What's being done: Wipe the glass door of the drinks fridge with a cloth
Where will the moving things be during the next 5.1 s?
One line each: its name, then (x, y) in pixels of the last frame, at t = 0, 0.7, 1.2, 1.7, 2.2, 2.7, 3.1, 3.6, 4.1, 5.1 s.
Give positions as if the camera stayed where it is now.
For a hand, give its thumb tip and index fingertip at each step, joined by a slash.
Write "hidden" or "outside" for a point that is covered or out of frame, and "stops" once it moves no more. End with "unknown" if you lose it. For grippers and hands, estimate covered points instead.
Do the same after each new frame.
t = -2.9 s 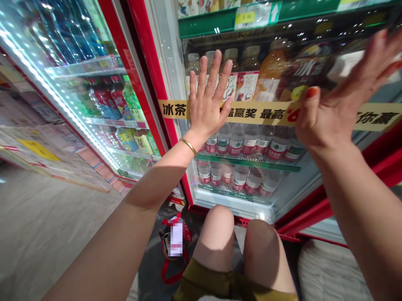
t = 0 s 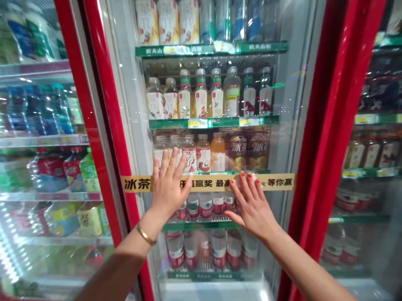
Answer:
white cloth: (247, 182) (270, 150) (258, 157) (238, 161) (224, 184) (238, 161) (236, 167) (212, 143) (191, 130) (193, 158)
left hand: (188, 178)/(185, 154) (177, 174)/(172, 154) (178, 176)/(172, 156) (178, 176)/(172, 156) (178, 176)/(172, 156) (178, 176)/(172, 156) (170, 182)/(165, 162) unknown
right hand: (229, 200)/(241, 174) (241, 173)/(267, 149) (237, 180)/(260, 155) (215, 190)/(228, 157) (216, 204)/(223, 170) (213, 185)/(226, 154) (212, 190)/(225, 160) (190, 175)/(201, 143) (174, 164)/(178, 131) (158, 199)/(158, 157)

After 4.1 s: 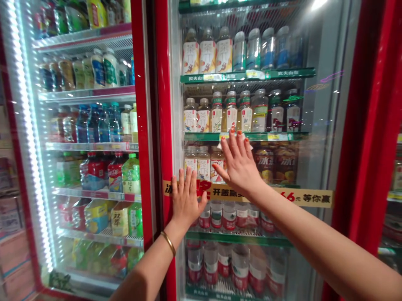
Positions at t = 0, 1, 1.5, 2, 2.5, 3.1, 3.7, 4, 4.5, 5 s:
white cloth: (231, 143) (231, 168) (231, 180) (298, 178) (322, 154) (295, 140) (304, 142) (289, 143) (256, 157) (232, 188)
left hand: (204, 191)/(195, 171) (204, 191)/(190, 173) (202, 191)/(203, 174) (231, 183)/(240, 164) (237, 179)/(244, 161) (237, 149)/(245, 125) (237, 150)/(244, 126) (235, 151)/(241, 127) (220, 159)/(223, 136) (207, 190)/(204, 172)
right hand: (212, 173)/(221, 143) (198, 203)/(201, 165) (220, 205)/(226, 171) (266, 198)/(290, 172) (290, 172)/(324, 147) (267, 167)/(292, 130) (272, 166)/(292, 130) (264, 166)/(286, 128) (242, 192)/(247, 153) (222, 213)/(232, 179)

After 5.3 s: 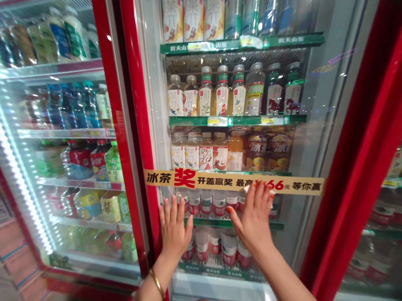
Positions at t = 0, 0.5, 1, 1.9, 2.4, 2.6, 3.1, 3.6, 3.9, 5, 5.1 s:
white cloth: (252, 191) (287, 211) (285, 211) (287, 205) (289, 200) (245, 220) (258, 224) (262, 221) (259, 209) (285, 199) (277, 185)
left hand: (188, 215)/(182, 201) (189, 216)/(182, 204) (189, 217)/(182, 205) (188, 218)/(182, 205) (188, 219)/(183, 206) (187, 218)/(183, 206) (188, 218)/(183, 206) (187, 219)/(183, 206) (187, 219)/(183, 206) (186, 207)/(185, 191) (191, 197)/(189, 180)
right hand: (225, 210)/(244, 190) (256, 220)/(284, 209) (254, 222)/(282, 212) (255, 218)/(284, 205) (261, 213)/(289, 201) (231, 233)/(248, 213) (243, 233)/(262, 216) (242, 232)/(259, 212) (243, 224)/(262, 205) (260, 218)/(283, 195) (255, 210)/(278, 188)

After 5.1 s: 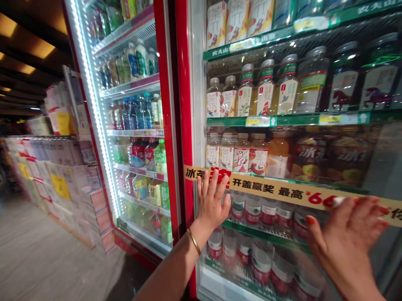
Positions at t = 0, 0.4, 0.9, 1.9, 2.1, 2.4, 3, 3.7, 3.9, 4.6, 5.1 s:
white cloth: (342, 202) (357, 197) (315, 185) (248, 170) (274, 129) hidden hidden hidden (287, 121) (337, 167) (319, 230)
left hand: (225, 196)/(225, 179) (232, 193)/(230, 174) (229, 189)/(229, 172) (226, 183)/(212, 163) (224, 183)/(211, 163) (222, 181)/(207, 163) (222, 182)/(203, 165) (221, 182)/(204, 165) (220, 181)/(216, 164) (238, 171)/(238, 151) (236, 173)/(237, 152)
right hand: (304, 226)/(344, 205) (307, 220)/(354, 197) (282, 208)/(311, 183) (240, 188)/(236, 162) (242, 156)/(251, 125) (228, 163)/(223, 138) (206, 142)/(202, 121) (202, 151)/(198, 132) (258, 144)/(273, 112) (309, 191)/(357, 163) (294, 237)/(328, 220)

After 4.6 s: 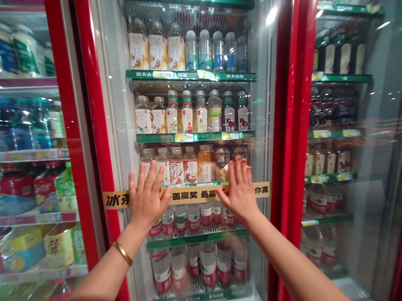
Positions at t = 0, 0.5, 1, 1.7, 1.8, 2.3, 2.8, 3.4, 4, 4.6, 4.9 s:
white cloth: (230, 169) (231, 217) (240, 233) (234, 224) (230, 230) (237, 230) (216, 220) (144, 214) (148, 186) (145, 196) (129, 187)
left hand: (169, 186)/(164, 167) (168, 188)/(163, 168) (172, 225)/(170, 211) (173, 224)/(171, 209) (173, 224)/(170, 209) (173, 224)/(171, 209) (176, 228)/(174, 213) (164, 228)/(160, 213) (176, 210)/(160, 189) (169, 218)/(149, 195) (156, 198)/(132, 177)
right hand: (221, 189)/(236, 165) (219, 230)/(233, 208) (221, 245)/(236, 226) (221, 239)/(240, 223) (218, 241)/(235, 224) (218, 241)/(234, 223) (199, 246)/(211, 218) (237, 219)/(242, 203) (235, 220)/(237, 205) (234, 220)/(238, 204) (241, 206)/(243, 186)

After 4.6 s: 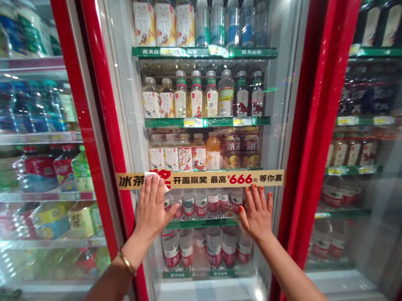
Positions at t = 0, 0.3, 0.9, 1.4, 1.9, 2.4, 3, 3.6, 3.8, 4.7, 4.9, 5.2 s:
white cloth: (155, 181) (139, 171) (133, 182) (140, 172) (134, 179) (134, 179) (138, 174) (168, 226) (158, 207) (211, 213) (193, 206) (216, 225)
left hand: (178, 202)/(158, 180) (164, 183)/(141, 161) (165, 184)/(147, 163) (162, 184)/(148, 164) (162, 183)/(147, 164) (161, 183)/(147, 161) (160, 186)/(145, 168) (185, 232)/(177, 215) (182, 218)/(161, 202) (229, 239)/(219, 208) (221, 234)/(211, 205) (237, 255)/(234, 218)
right hand: (242, 207)/(247, 191) (249, 194)/(253, 174) (247, 192)/(254, 175) (247, 193)/(254, 176) (246, 193)/(253, 176) (246, 193)/(253, 175) (247, 196)/(254, 178) (246, 199)/(250, 187) (240, 219)/(248, 205) (240, 219)/(248, 204) (241, 219)/(251, 204) (243, 217)/(256, 203)

